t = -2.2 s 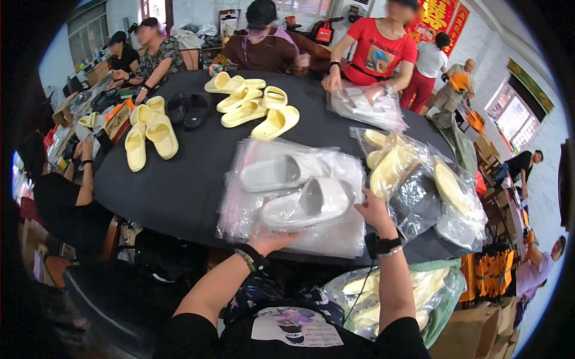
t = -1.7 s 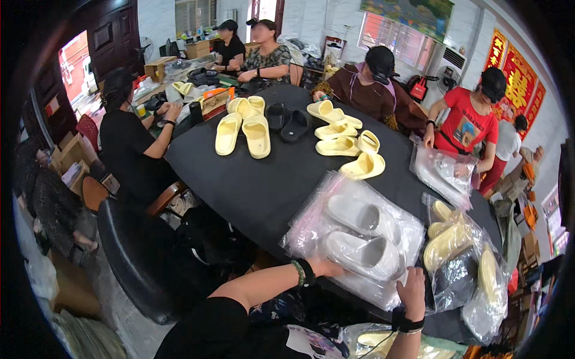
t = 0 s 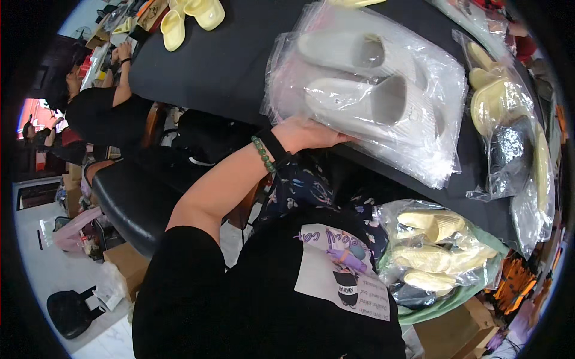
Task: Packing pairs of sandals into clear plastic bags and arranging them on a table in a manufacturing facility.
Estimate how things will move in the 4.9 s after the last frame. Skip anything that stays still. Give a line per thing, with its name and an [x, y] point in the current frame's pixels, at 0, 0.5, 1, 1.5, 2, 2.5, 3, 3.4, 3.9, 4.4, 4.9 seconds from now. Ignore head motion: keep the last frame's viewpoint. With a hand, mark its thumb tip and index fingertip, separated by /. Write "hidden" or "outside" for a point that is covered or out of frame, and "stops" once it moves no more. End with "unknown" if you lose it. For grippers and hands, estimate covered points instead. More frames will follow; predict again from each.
pair of white sandals: [368, 85] [367, 83] [369, 79] [370, 73] [370, 76] [367, 79] [392, 72] [383, 70] [378, 63] [391, 71] [390, 68]
clear plastic bag: [368, 90] [368, 87] [369, 81] [371, 76] [372, 77] [371, 78] [387, 73] [378, 71] [373, 66] [379, 73] [378, 70]
left hand: [358, 131]/[362, 116] [344, 123]/[361, 108] [349, 126]/[359, 110] [325, 108]/[331, 81] [407, 185]/[427, 160] [416, 174]/[431, 157] [417, 184]/[435, 171] [405, 189]/[424, 169] [393, 164]/[405, 151] [338, 83]/[322, 50] [280, 64]/[272, 68]
right hand: outside [388, 279]/[384, 275] [441, 197]/[434, 192] [412, 121]/[425, 99] [443, 90]/[448, 87] [441, 71]/[443, 77] [469, 66]/[470, 68] [446, 97]/[457, 93] [445, 91]/[453, 82] [449, 106]/[458, 97] [450, 103]/[457, 95]

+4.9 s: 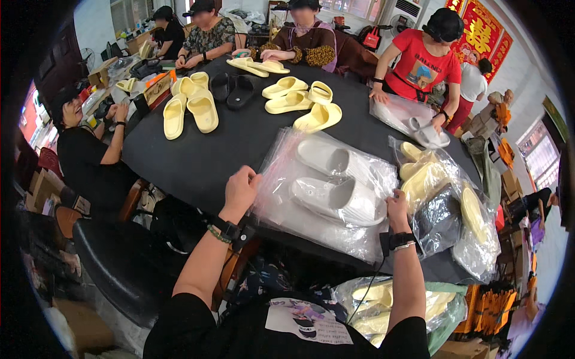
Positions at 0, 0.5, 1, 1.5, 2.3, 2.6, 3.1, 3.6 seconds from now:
left hand: [261, 178]/[253, 180] [271, 175]/[264, 178] [263, 174]/[258, 171] [270, 171]/[281, 182] [261, 198]/[263, 199] [249, 176]/[257, 181] [279, 177]/[293, 160] [320, 191]/[339, 173]
right hand: [387, 198]/[393, 191] [389, 197]/[394, 190] [387, 200]/[393, 193] [384, 208]/[395, 203] [370, 201]/[379, 183] [367, 227]/[382, 187] [366, 247]/[374, 197] [364, 246]/[374, 197]

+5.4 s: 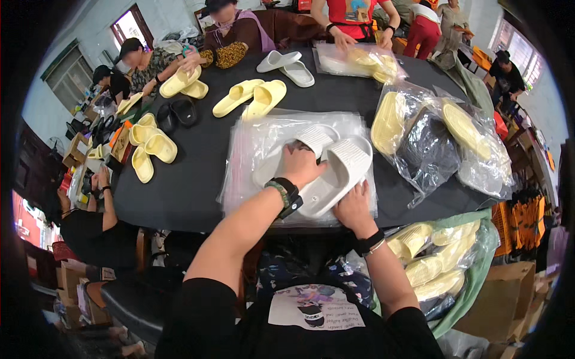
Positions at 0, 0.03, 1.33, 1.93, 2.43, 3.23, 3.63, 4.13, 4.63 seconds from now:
pair of white sandals: [319, 166] [320, 167] [233, 161] [214, 159] [159, 131] [159, 131] [159, 131] [159, 131] hidden
left hand: [325, 163]/[315, 149] [326, 165]/[315, 149] [230, 154]/[218, 162] [215, 149]/[204, 145] [227, 145]/[217, 132] [224, 182]/[215, 174] [223, 197]/[222, 200] [224, 200]/[226, 204] [230, 182]/[234, 187]
right hand: [335, 200]/[341, 179] [335, 200]/[341, 179] [329, 197]/[347, 174] [336, 198]/[350, 174] [335, 199]/[351, 175] [335, 197]/[351, 173] [295, 228]/[289, 191] [287, 210]/[283, 193] [280, 216]/[276, 187]

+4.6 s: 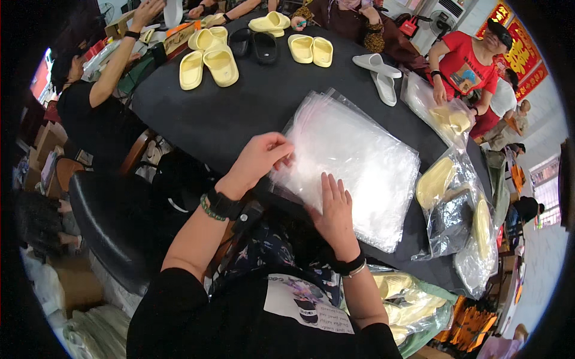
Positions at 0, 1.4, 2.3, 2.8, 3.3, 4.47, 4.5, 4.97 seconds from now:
clear plastic bag: [349, 169] [345, 171] [351, 168] [350, 167] [347, 169] [372, 177] stops
left hand: [291, 147]/[291, 153] [273, 172]/[269, 173] [295, 156]/[289, 157] [287, 162]/[289, 164] [293, 149]/[296, 151] [335, 207]/[344, 186] [332, 208]/[341, 188] unknown
right hand: [310, 204]/[325, 176] [330, 192]/[334, 179] [335, 193]/[343, 173] [315, 199]/[323, 176] [306, 209]/[315, 185] [361, 215]/[378, 199] [364, 217]/[379, 201] [429, 234]/[442, 220]

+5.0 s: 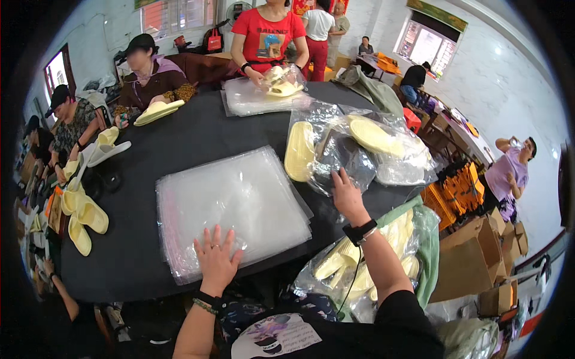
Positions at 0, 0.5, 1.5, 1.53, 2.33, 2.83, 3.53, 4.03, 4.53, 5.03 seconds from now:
pair of black sandals: [343, 162] [352, 163] [216, 209] [215, 210] [227, 212] [227, 211] [227, 205] [227, 212] stops
clear plastic bag with label: [343, 164] [355, 151] [205, 211] [205, 211] [223, 210] [224, 212] [226, 205] [226, 212] [221, 214] [225, 212]
right hand: [334, 191]/[332, 172] [398, 117]/[385, 107] [275, 134]/[273, 131] [275, 149]/[273, 146] [278, 180]/[288, 158] [285, 210]/[286, 185] [287, 199]/[290, 182] [290, 213]/[296, 198] [287, 233]/[280, 184] [289, 241]/[286, 191]

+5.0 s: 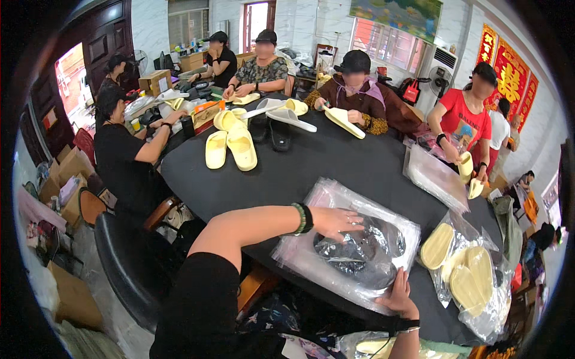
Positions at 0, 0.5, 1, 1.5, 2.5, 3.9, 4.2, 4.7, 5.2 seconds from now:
pair of black sandals: [358, 247] [366, 244] [325, 227] [309, 162] [282, 204] [255, 135] stops
bagged pair of yellow sandals: [438, 246] [438, 246] [438, 246] [438, 246] [438, 246] [438, 246] [438, 246] [454, 237] [464, 227]
left hand: [342, 241]/[364, 227] [373, 256]/[375, 243] [312, 219]/[316, 216] [292, 158]/[292, 153] [277, 193]/[277, 190] [342, 275]/[348, 255] stops
right hand: [372, 305]/[403, 269] [373, 305]/[404, 270] [369, 303]/[399, 270] [365, 297]/[396, 268] [369, 299]/[401, 270] [406, 278]/[421, 259] [428, 271]/[443, 246] [471, 253]/[475, 242] [483, 246]/[488, 239]

